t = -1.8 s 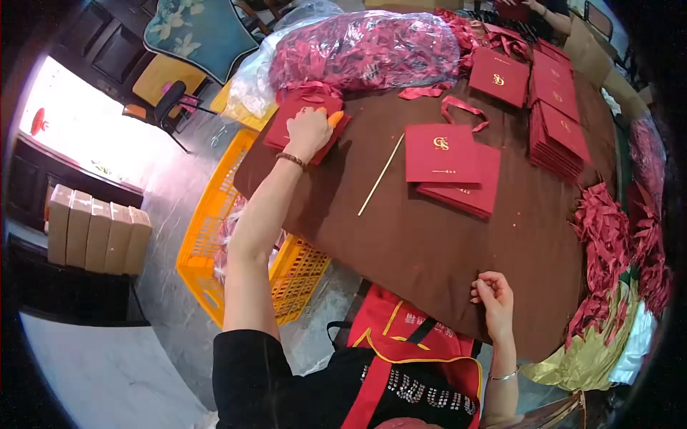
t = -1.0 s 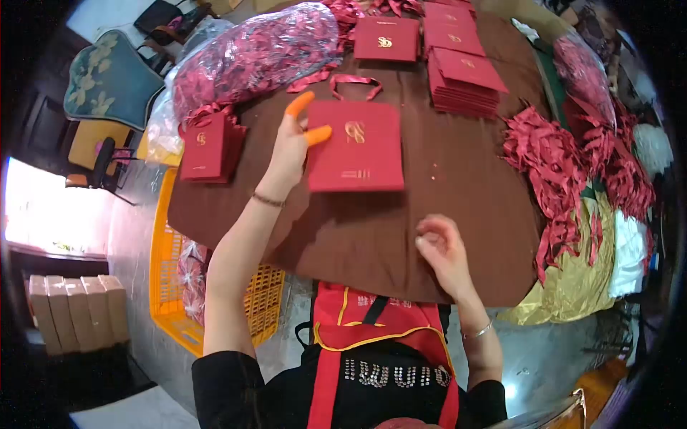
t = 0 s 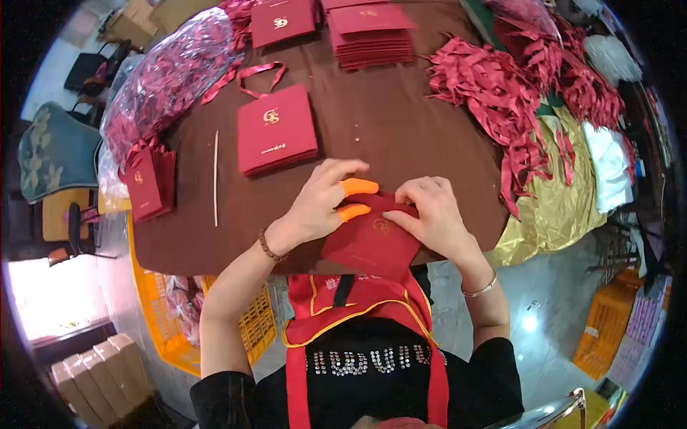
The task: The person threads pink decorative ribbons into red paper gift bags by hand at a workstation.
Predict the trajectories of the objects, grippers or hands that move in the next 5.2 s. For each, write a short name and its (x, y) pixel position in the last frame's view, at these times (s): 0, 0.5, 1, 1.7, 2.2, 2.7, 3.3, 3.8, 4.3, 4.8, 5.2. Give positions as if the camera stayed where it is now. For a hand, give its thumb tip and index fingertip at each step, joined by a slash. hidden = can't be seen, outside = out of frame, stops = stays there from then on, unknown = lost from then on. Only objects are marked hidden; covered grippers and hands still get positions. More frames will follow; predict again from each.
red paper gift bag with gold logo: (374, 236) (381, 233) (387, 231) (383, 230) (380, 231) (382, 230) (380, 231) (372, 236) (372, 238) (367, 234) (365, 234)
pink satin ribbon: hidden hidden (436, 92) (299, 131) (326, 164) (329, 164) (335, 162) (339, 161) (329, 173) (327, 186) (330, 188)
left hand: (362, 211)/(369, 187) (425, 103)/(423, 93) (409, 87)/(405, 73) (214, 136)/(224, 102) (330, 205)/(346, 197) (347, 201)/(358, 172) (367, 192)/(365, 183) (369, 190)/(369, 185) (365, 193)/(365, 189) (375, 224)/(380, 215) (385, 229)/(391, 221)
right hand: (393, 214)/(403, 204) (396, 214)/(408, 205) (402, 218)/(414, 205) (414, 208)/(409, 194) (409, 206)/(406, 194) (405, 213)/(407, 192) (406, 214)/(407, 193) (408, 230)/(412, 212) (408, 230)/(416, 217) (412, 226)/(414, 221) (411, 226)/(413, 223)

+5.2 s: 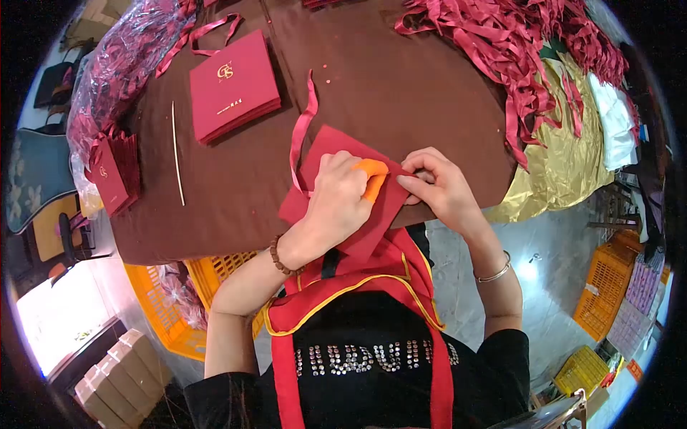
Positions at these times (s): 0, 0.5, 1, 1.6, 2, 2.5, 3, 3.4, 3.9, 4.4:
red paper gift bag with gold logo: (347, 193) (350, 192) (352, 184) (336, 199) (343, 199) (334, 215) (333, 206) (331, 208) (332, 209) (336, 205)
pink satin ribbon: (297, 142) (299, 142) (294, 142) (306, 211) (338, 212) (335, 215) (329, 212) (290, 195) (294, 156) (335, 208)
left hand: (371, 185)/(377, 175) (373, 179)/(385, 150) (373, 177)/(370, 171) (377, 169)/(371, 164) (389, 160)/(381, 155) (386, 113)/(376, 112) (253, 187)/(257, 166) (241, 196)/(242, 187) (231, 135)/(218, 116) (300, 157)/(306, 143)
right hand: (402, 180)/(404, 175) (406, 185)/(404, 177) (407, 189)/(405, 177) (394, 193)/(392, 181) (401, 183)/(399, 171) (387, 195)/(388, 187) (400, 165)/(395, 149) (349, 165)/(348, 147) (354, 164)/(352, 145) (362, 169)/(355, 147)

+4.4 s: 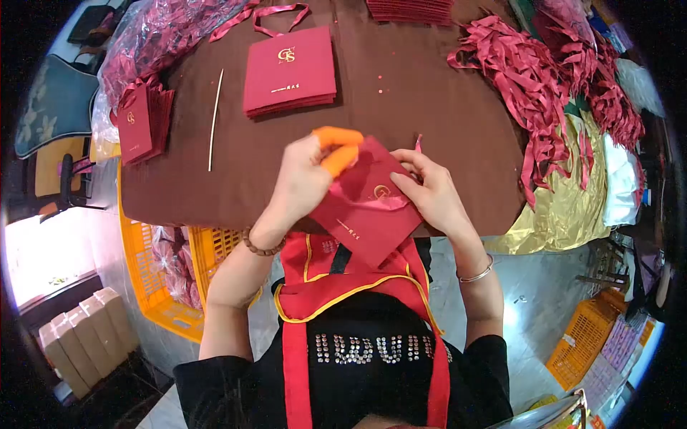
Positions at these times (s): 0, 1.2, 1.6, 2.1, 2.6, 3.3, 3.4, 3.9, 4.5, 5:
pink satin ribbon: (370, 204) (391, 210) (388, 214) (386, 215) (385, 218) (385, 216) (385, 216) (368, 205) (381, 213) (374, 225)
left hand: (349, 151)/(357, 141) (379, 183)/(382, 174) (373, 175)/(375, 163) (371, 173)/(375, 162) (374, 177)/(377, 167) (373, 171)/(377, 163) (372, 171)/(376, 162) (333, 148)/(341, 139) (359, 168)/(362, 157) (360, 175)/(364, 165)
right hand: (397, 176)/(394, 156) (395, 179)/(391, 159) (396, 179)/(394, 159) (395, 178)/(394, 158) (394, 180)/(393, 162) (394, 183)/(391, 163) (394, 184)/(391, 163) outside (456, 176)/(457, 146) (385, 192)/(397, 163)

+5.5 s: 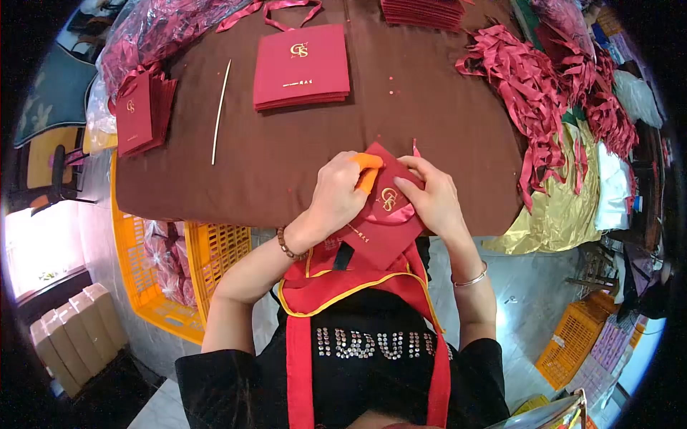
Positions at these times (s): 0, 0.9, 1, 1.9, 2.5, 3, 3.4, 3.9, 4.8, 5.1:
red paper gift bag with gold logo: (379, 207) (385, 209) (386, 210) (382, 213) (380, 226) (376, 221) (376, 219) (374, 222) (368, 244) (375, 220)
pink satin ribbon: (391, 219) (401, 218) (402, 219) (403, 218) (377, 228) (365, 223) (368, 219) (366, 216) (365, 196) (383, 154)
left hand: (368, 173)/(374, 161) (381, 173)/(381, 157) (380, 174)/(383, 149) (373, 175)/(378, 150) (372, 169)/(371, 167) (375, 199)/(376, 193) (380, 148)/(385, 148) (399, 167)/(401, 178) (383, 114)/(379, 126) (346, 77)/(354, 71)
right hand: (399, 182)/(404, 162) (405, 183)/(405, 165) (404, 184)/(404, 166) (400, 187)/(398, 168) (396, 200)/(396, 186) (398, 221)/(391, 216) (389, 209)/(382, 199) (388, 213)/(382, 205) (384, 243)/(390, 182) (397, 226)/(411, 163)

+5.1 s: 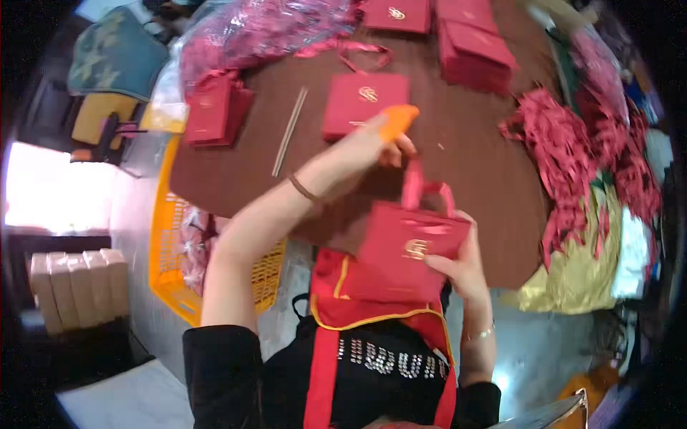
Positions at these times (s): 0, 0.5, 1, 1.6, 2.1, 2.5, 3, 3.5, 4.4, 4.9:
red paper gift bag with gold logo: (410, 252) (456, 214) (447, 224) (440, 222) (444, 218) (445, 219) (444, 223) (440, 227) (431, 228) (433, 229)
pink satin ribbon: (426, 198) (471, 154) (477, 179) (468, 178) (469, 175) (469, 177) (472, 179) (468, 181) stops
pink satin ribbon: hidden hidden hidden (486, 142) (354, 168) (321, 190) (320, 182) (372, 181) (383, 180) (387, 181)
left hand: (406, 127)/(413, 123) (435, 180)/(433, 154) (485, 156)/(491, 143) (472, 152)/(470, 145) (343, 153)/(361, 135) (324, 185)/(326, 163) (390, 184)/(391, 178) (433, 232)/(435, 224) (445, 221)/(442, 213) (449, 224)/(447, 216)
right hand: (427, 261)/(448, 210) (490, 212)/(499, 194) (457, 203)/(466, 191) (458, 204)/(465, 198) (481, 204)/(488, 195) (483, 212)/(492, 195) (478, 222)/(490, 207) (472, 228)/(485, 212) (473, 224)/(475, 223) (475, 225)/(476, 226)

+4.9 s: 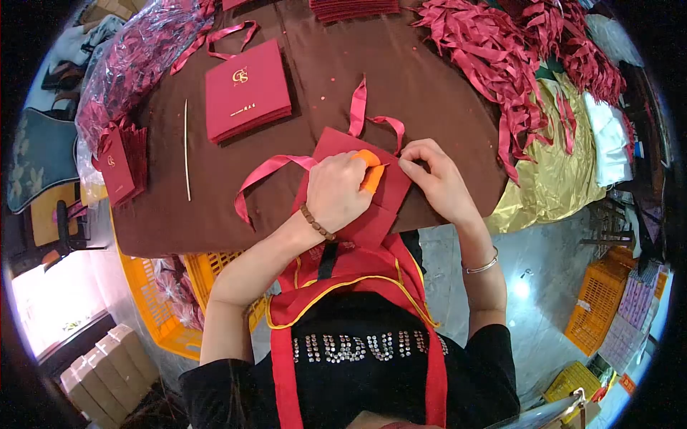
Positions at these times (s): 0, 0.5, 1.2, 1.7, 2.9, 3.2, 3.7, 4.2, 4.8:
red paper gift bag with gold logo: (356, 188) (353, 188) (349, 188) (349, 200) (335, 220) (341, 209) (340, 208) (339, 207) (339, 215)
pink satin ribbon: (374, 118) (371, 118) (371, 118) (366, 120) (373, 143) (357, 131) (359, 129) (358, 129) (357, 134)
pink satin ribbon: (282, 160) (282, 160) (281, 158) (276, 162) (340, 194) (323, 189) (310, 201) (306, 200) (298, 197)
left hand: (371, 176)/(367, 168) (374, 173)/(369, 167) (375, 175)/(377, 159) (376, 180)/(376, 162) (369, 136)/(370, 112) (321, 119)/(326, 99) (281, 217)/(278, 205) (275, 222)/(270, 206) (251, 180)/(241, 155)
right hand: (404, 165)/(407, 165) (401, 166)/(403, 166) (401, 167)/(401, 166) (393, 184)/(393, 173) (370, 194)/(373, 183) (378, 189)/(384, 175) (357, 162)/(353, 154) (349, 169)/(351, 160) (340, 174)/(350, 169)

